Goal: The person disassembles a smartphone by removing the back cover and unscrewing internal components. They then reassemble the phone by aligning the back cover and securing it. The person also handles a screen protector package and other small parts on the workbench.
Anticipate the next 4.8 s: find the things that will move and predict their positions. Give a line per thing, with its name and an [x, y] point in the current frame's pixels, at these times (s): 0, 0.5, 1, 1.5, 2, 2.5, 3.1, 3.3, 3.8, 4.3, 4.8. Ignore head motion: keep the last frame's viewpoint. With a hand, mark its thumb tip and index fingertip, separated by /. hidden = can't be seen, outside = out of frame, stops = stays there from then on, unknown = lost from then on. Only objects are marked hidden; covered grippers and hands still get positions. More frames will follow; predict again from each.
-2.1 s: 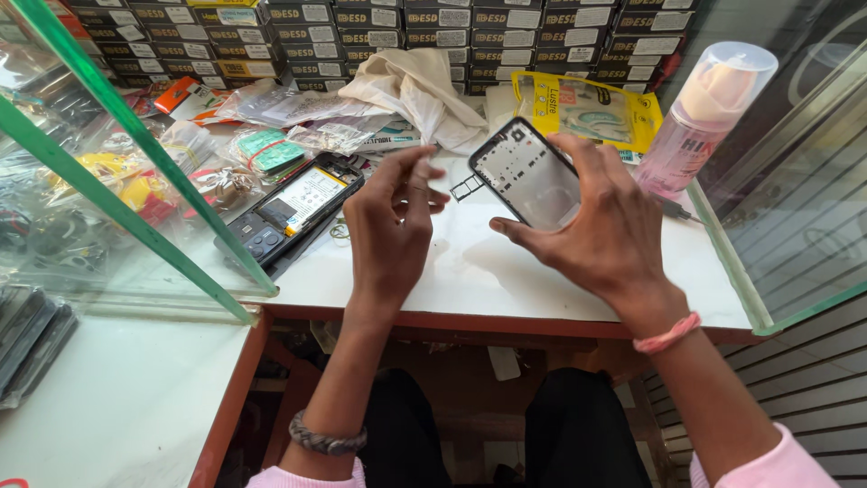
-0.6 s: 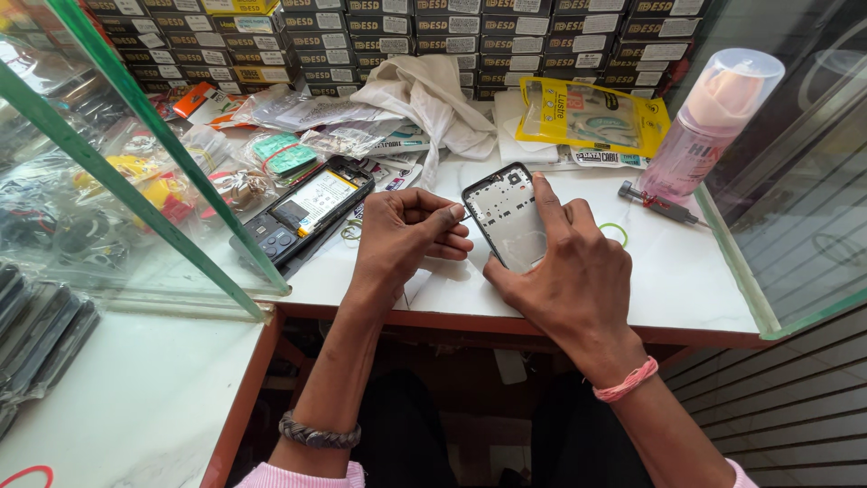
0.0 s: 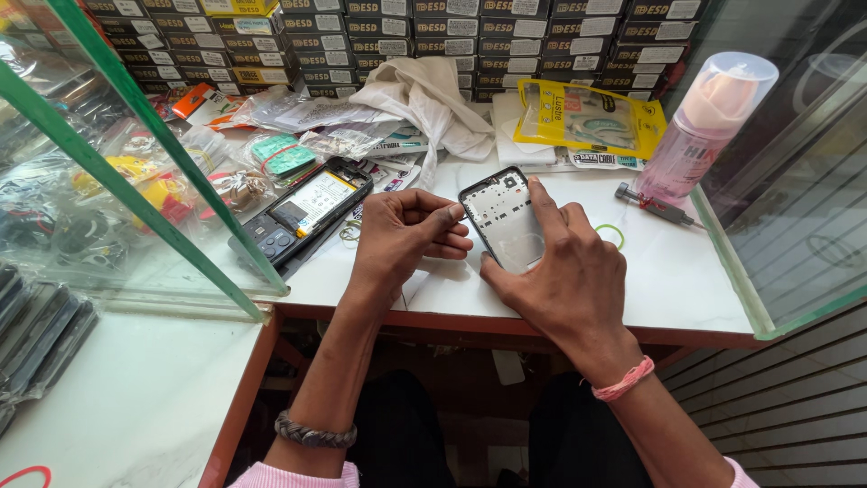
phone back housing with silver inside: [508, 224] [510, 221] [511, 225] [510, 223] [507, 220] [508, 215] [501, 213] [502, 210] [508, 205] [504, 205] [502, 216]
left hand: [458, 207]/[461, 206] [459, 200]/[462, 212] [457, 202]/[461, 208] [459, 203]/[461, 209] [461, 204]/[462, 209] [463, 206]/[467, 219] [461, 206]/[460, 214] [460, 201]/[459, 211] [454, 192]/[463, 205] [453, 200]/[455, 193] [464, 224]/[455, 218]
right hand: [491, 265]/[538, 180] [486, 258]/[539, 178] [484, 257]/[538, 183] [485, 256]/[540, 182] [491, 263]/[542, 183] [474, 228]/[492, 158] [472, 228]/[480, 160] [472, 221]/[481, 158] [482, 222]/[511, 144] [482, 228]/[509, 146] [476, 233]/[498, 161]

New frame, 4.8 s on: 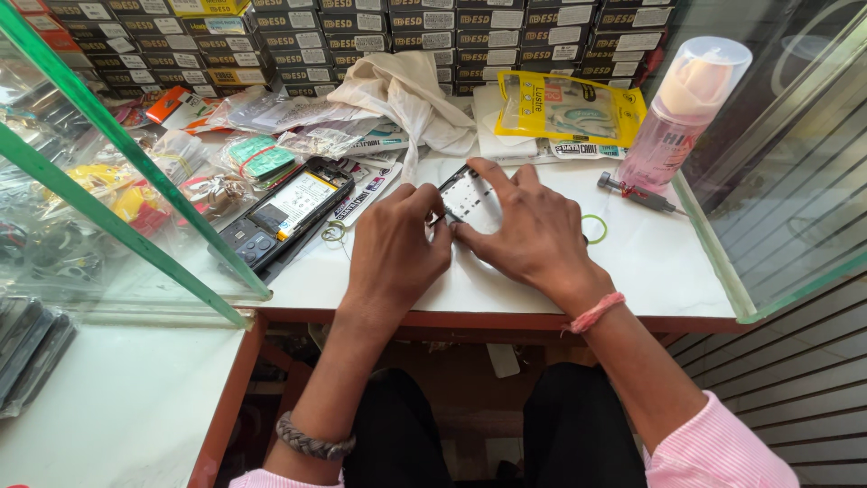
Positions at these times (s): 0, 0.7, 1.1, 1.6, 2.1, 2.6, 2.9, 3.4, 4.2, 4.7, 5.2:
phone back housing with silver inside: [482, 210] [486, 213] [485, 213] [494, 207] [493, 200] [510, 183] [489, 209] [463, 211] [271, 207] [278, 213] [278, 213]
SIM tray: hidden hidden hidden hidden [369, 178] [419, 197] [474, 190] [457, 212] hidden hidden hidden
left hand: [444, 220]/[435, 214] [459, 233]/[434, 219] [454, 228]/[435, 218] [454, 231]/[438, 233] [420, 155]/[423, 182] [413, 192]/[429, 173] [453, 195]/[449, 188] [428, 198]/[424, 186] [298, 216]/[286, 203] [352, 335]/[292, 294] [329, 379]/[284, 345]
right hand: [457, 229]/[477, 155] [463, 241]/[468, 155] [456, 238]/[467, 158] [468, 223]/[482, 141] [465, 224]/[498, 141] [474, 180]/[506, 135] [496, 176]/[488, 163] [490, 179]/[482, 161] [491, 166]/[478, 162] [480, 187]/[475, 164] [474, 200]/[473, 168]

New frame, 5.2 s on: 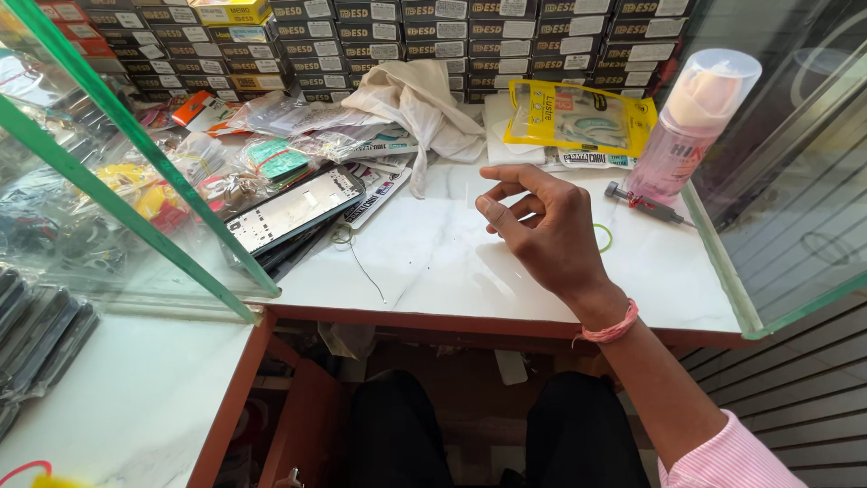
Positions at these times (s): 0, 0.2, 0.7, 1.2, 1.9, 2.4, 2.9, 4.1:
yellow and clear plastic pouch: [54, 483] [75, 477] [289, 304] [434, 185] [514, 179] [505, 205] [522, 242] [557, 227]
dark phone back cover: hidden hidden hidden [448, 192] [519, 177] [510, 198] [508, 242] [567, 223]
left hand: [335, 377]/[294, 342] [328, 382]/[296, 350] [322, 321]/[308, 298] [403, 164]/[387, 137] [432, 179]/[452, 177] [443, 195]/[447, 197] [464, 218]/[445, 228] [438, 205]/[413, 216]
right hand: [484, 206]/[484, 174] [483, 205]/[486, 173] [488, 200]/[490, 168] [492, 198]/[464, 203] [568, 165]/[591, 149] [514, 189]/[516, 172] [480, 205]/[481, 215] [465, 230]/[484, 233]

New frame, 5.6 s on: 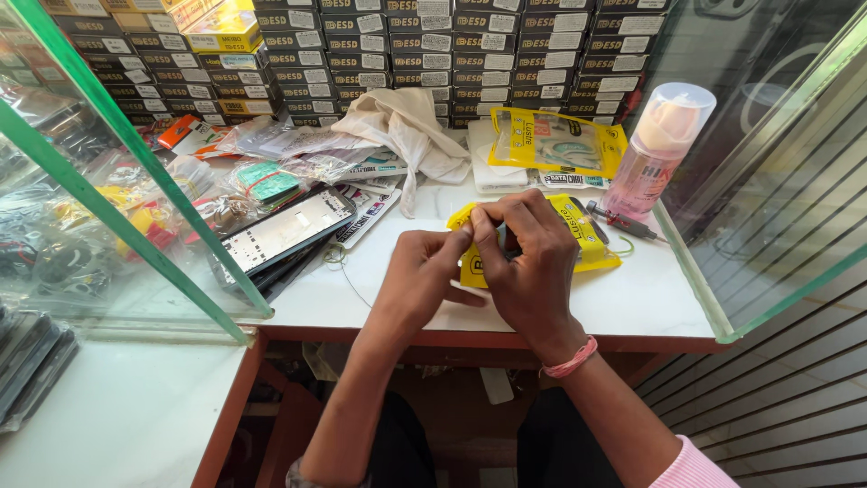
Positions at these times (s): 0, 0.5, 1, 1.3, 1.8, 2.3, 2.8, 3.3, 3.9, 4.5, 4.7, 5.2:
phone back housing with silver inside: [287, 230] [287, 230] [287, 230] [287, 230] [287, 230] [287, 230] [287, 230] [287, 230] [287, 230] [287, 230] [287, 230] [330, 205]
yellow and clear plastic pouch: [531, 240] [493, 236] [509, 247] [511, 245] [538, 246] [543, 242] [548, 246] [558, 244] [562, 226] [574, 232] stops
dark phone back cover: hidden [493, 231] [507, 243] [507, 242] [455, 251] [450, 245] [452, 248] [458, 251] [453, 254] [447, 257] stops
left hand: [469, 223]/[487, 247] [441, 225]/[459, 237] [435, 238]/[455, 252] [434, 241]/[450, 249] [402, 237]/[409, 261] [406, 237]/[391, 256] [350, 225]/[359, 201] [460, 290]/[444, 198] [454, 292]/[452, 225] [463, 298]/[461, 242] [459, 295]/[451, 238] [310, 218]/[313, 208]
right hand: [479, 213]/[482, 213] [530, 195]/[523, 177] [601, 212]/[580, 225] [594, 219]/[588, 225] [629, 208]/[632, 217] [635, 215]/[642, 213] [619, 219]/[644, 208] [620, 225]/[645, 191] [648, 212]/[639, 188] [635, 216]/[622, 205] [632, 218]/[622, 205] [629, 222]/[619, 207]

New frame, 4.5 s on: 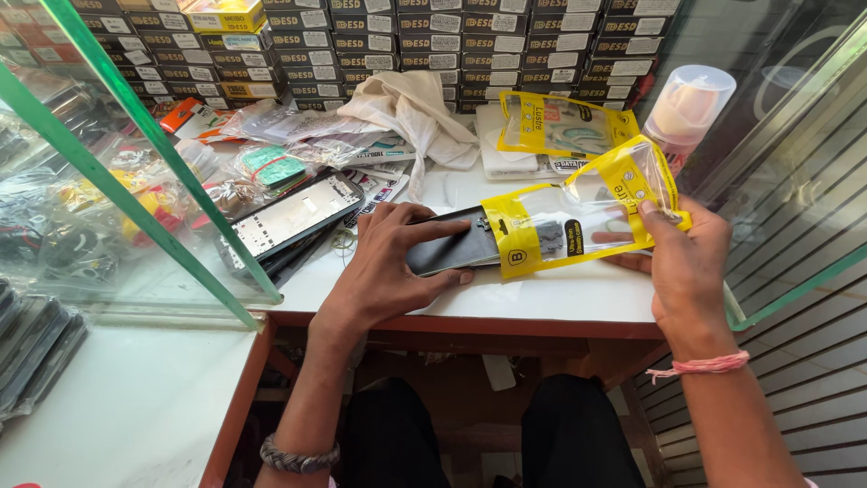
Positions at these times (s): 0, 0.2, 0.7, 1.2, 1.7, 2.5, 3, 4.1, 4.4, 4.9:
phone back housing with silver inside: [294, 217] [294, 217] [335, 189] [410, 161] [419, 175] stops
yellow and clear plastic pouch: [580, 217] [579, 215] [577, 216] [576, 219] [581, 214] [606, 210] [636, 192] [668, 119] stops
dark phone back cover: [451, 243] [451, 241] [448, 244] [448, 244] [448, 244] [446, 241] [446, 243] [447, 241] [447, 233] [500, 184]
phone body with white battery: hidden hidden hidden hidden hidden hidden [510, 234] [451, 246] stops
black plastic board cover: [549, 239] [547, 237] [543, 239] [541, 241] [545, 238] [566, 230] [580, 237] [615, 181] [626, 180] [628, 179]
left hand: [469, 283]/[466, 227] [464, 280]/[456, 223] [312, 202]/[316, 192] [434, 169]/[440, 172] [446, 203]/[442, 176] [459, 275]/[450, 230] [459, 283]/[452, 238] [461, 281]/[450, 235] [463, 265]/[452, 229] [510, 209]/[521, 182]
right hand: [643, 201]/[629, 189] [640, 203]/[629, 190] [636, 207]/[626, 192] [635, 206]/[627, 188] [621, 207]/[626, 184] [666, 200]/[656, 187] [700, 179]/[689, 163] [722, 95]/[693, 103] [721, 108]/[701, 128] [713, 115]/[698, 114]

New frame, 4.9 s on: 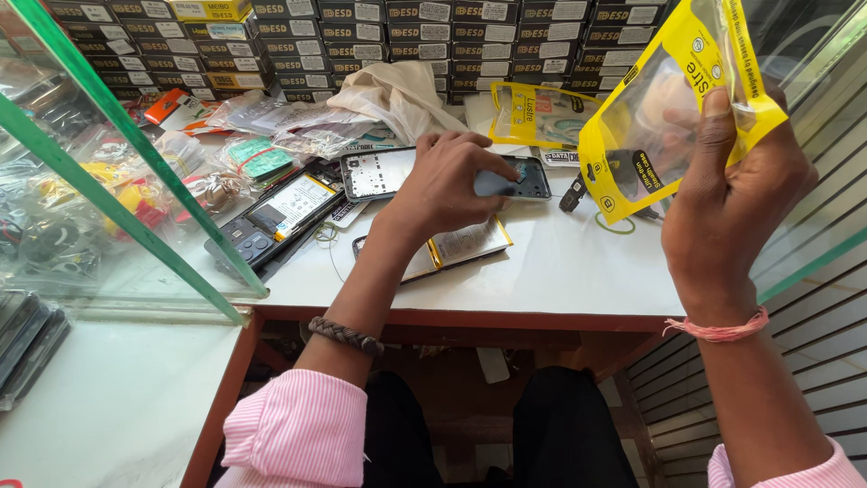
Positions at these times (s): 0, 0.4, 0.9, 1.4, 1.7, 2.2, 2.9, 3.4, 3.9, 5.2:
yellow and clear plastic pouch: [675, 111] [650, 131] [670, 122] [642, 125] [580, 148] [596, 156] [665, 123] [624, 127] [629, 124] [688, 103]
black plastic board cover: [627, 174] [603, 193] [609, 179] hidden hidden hidden [610, 180] hidden hidden [560, 242]
left hand: [506, 204]/[517, 176] [454, 220]/[459, 189] [437, 217]/[396, 171] [442, 226]/[400, 182] [445, 231]/[400, 186] [452, 235]/[397, 187] stops
right hand: [716, 108]/[699, 107] [691, 135]/[684, 102] [705, 133]/[682, 118] [613, 159]/[613, 140] [579, 187]/[580, 172] [615, 176]/[594, 172] [617, 184]/[610, 182] [602, 191]/[603, 176] [609, 187]/[606, 175] [633, 173]/[635, 167]

